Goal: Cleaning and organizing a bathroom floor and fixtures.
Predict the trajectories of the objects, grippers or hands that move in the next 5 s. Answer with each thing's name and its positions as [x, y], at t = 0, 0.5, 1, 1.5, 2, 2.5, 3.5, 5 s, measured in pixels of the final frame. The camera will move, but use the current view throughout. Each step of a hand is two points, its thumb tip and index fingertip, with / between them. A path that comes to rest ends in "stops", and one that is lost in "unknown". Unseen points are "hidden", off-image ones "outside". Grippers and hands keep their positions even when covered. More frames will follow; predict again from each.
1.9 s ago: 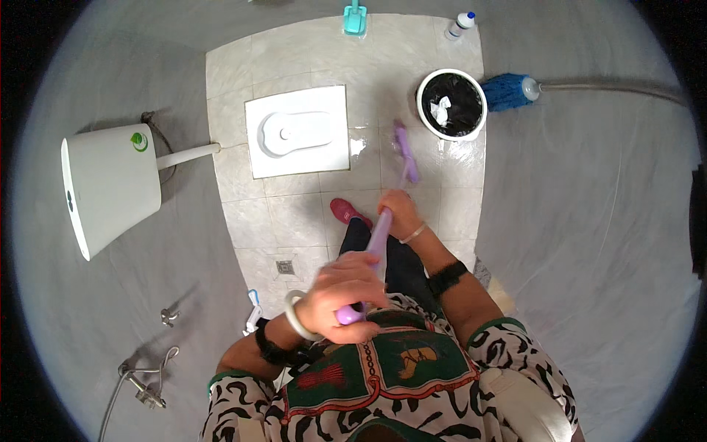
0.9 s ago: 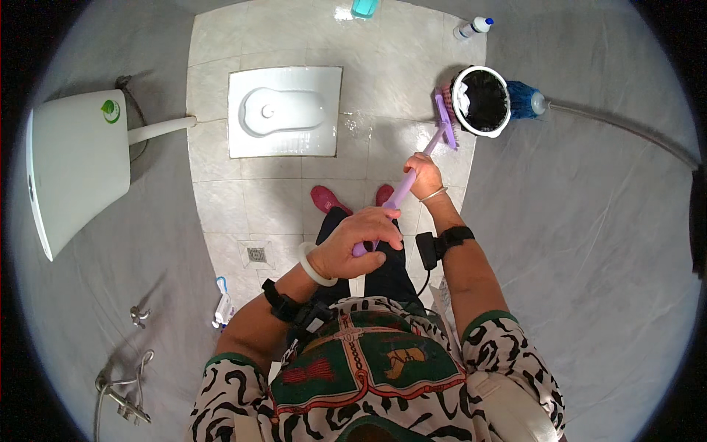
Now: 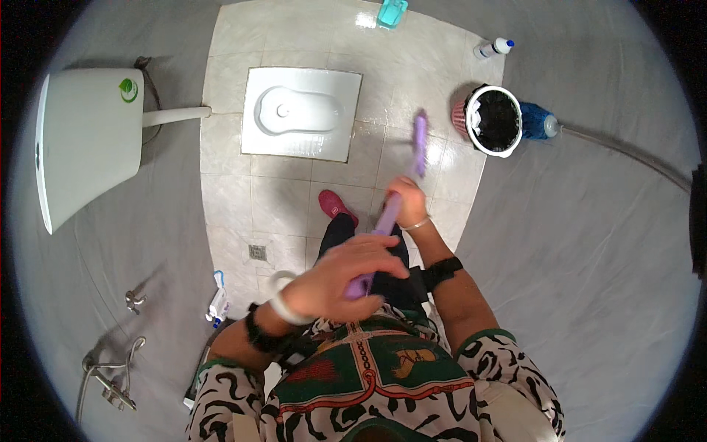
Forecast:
purple broom: [411, 175] [359, 139] [394, 61] [451, 27] [405, 36] [285, 46] [212, 66] [359, 254]
left hand: [376, 297]/[396, 273] [359, 288]/[379, 263] [435, 144]/[448, 120] [483, 66]/[491, 55] [447, 84]/[458, 67] [337, 89]/[342, 66] [239, 41]/[233, 31] [493, 316]/[486, 315]
right hand: [387, 197]/[390, 194] [365, 166]/[364, 165] [390, 103]/[391, 95] [432, 67]/[431, 63] [409, 81]/[406, 76] [329, 61]/[325, 60] [259, 61]/[252, 63] [352, 245]/[354, 241]

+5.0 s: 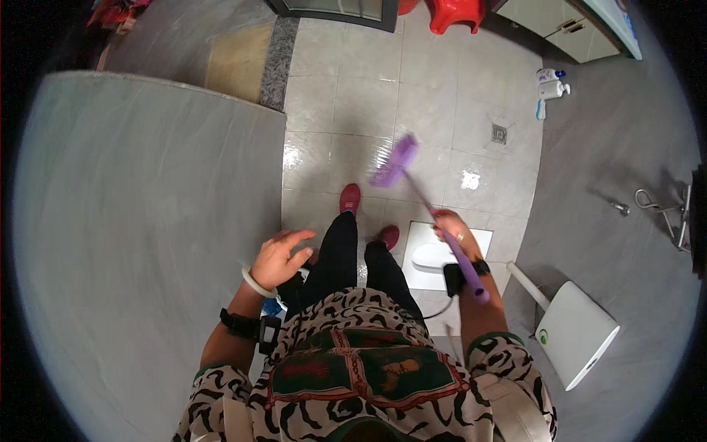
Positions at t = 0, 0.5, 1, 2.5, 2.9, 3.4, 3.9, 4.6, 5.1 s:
purple broom: [425, 201] [432, 215] [372, 185] [418, 69] [487, 106] [467, 95] [509, 87] [544, 87] [543, 206]
dark-framed glass door: [335, 11] [335, 11] [335, 11] [335, 11] outside outside outside outside outside
left hand: [308, 251]/[309, 235] [280, 250]/[283, 233] [212, 221]/[211, 208] unknown
right hand: [434, 221]/[430, 215] [440, 258]/[437, 247] [368, 201]/[363, 197] [432, 65]/[431, 63] [489, 105]/[490, 102] [475, 91]/[473, 89] [525, 86]/[524, 86] [562, 94]/[559, 95] [554, 219]/[556, 219]

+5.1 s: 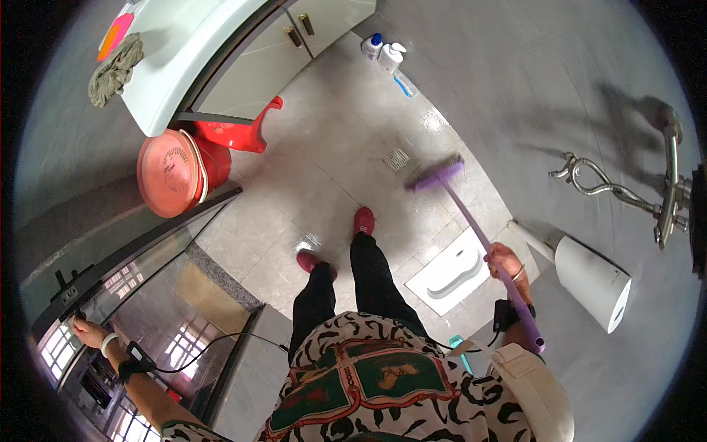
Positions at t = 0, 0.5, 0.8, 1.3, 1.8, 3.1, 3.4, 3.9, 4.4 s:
purple broom: [475, 225] [474, 230] [475, 264] [392, 232] [485, 293] [508, 263] [535, 211] [537, 220] [537, 220]
dark-framed glass door: [122, 271] [117, 265] [113, 260] [165, 237] stops
left hand: [74, 319]/[72, 318] [67, 311]/[65, 311] [74, 318]/[67, 313] [199, 335]/[193, 328] [267, 334]/[266, 327] [330, 301]/[331, 292] [326, 294]/[326, 284] [340, 233]/[342, 224] [376, 245]/[377, 239]
right hand: [485, 257]/[487, 253] [481, 247]/[481, 242] [470, 296]/[471, 291] [405, 262]/[404, 255] [489, 318]/[490, 315] [540, 285]/[536, 283] [569, 230]/[560, 224] [567, 240]/[562, 245] [410, 177]/[409, 177]

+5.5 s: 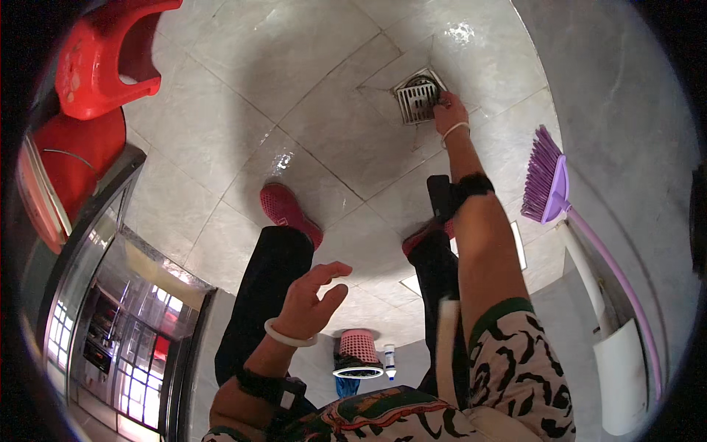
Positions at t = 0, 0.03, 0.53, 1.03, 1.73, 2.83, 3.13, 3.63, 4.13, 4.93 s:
square metal drain grate: [418, 103] [420, 104] [329, 149] stops
round metal drain strainer: [420, 82] [420, 82] [420, 82] [424, 92] [424, 94] [432, 95] [423, 217] [377, 282] [361, 255] [369, 259]
left hand: [346, 290]/[349, 271] [346, 292]/[349, 273] [350, 289]/[353, 271] [349, 289]/[353, 272] [353, 290]/[356, 272] [358, 289]/[360, 270] [352, 259]/[353, 242] [349, 236]/[357, 229] [336, 232]/[343, 224] [350, 242]/[353, 234]
right hand: [427, 109]/[428, 96] [432, 102]/[434, 89] [433, 110]/[434, 95] [426, 99]/[430, 86] [429, 104]/[432, 84] [438, 98]/[438, 90] [428, 185]/[422, 179] [391, 233]/[381, 212] [390, 242]/[384, 206] [402, 164]/[399, 170]

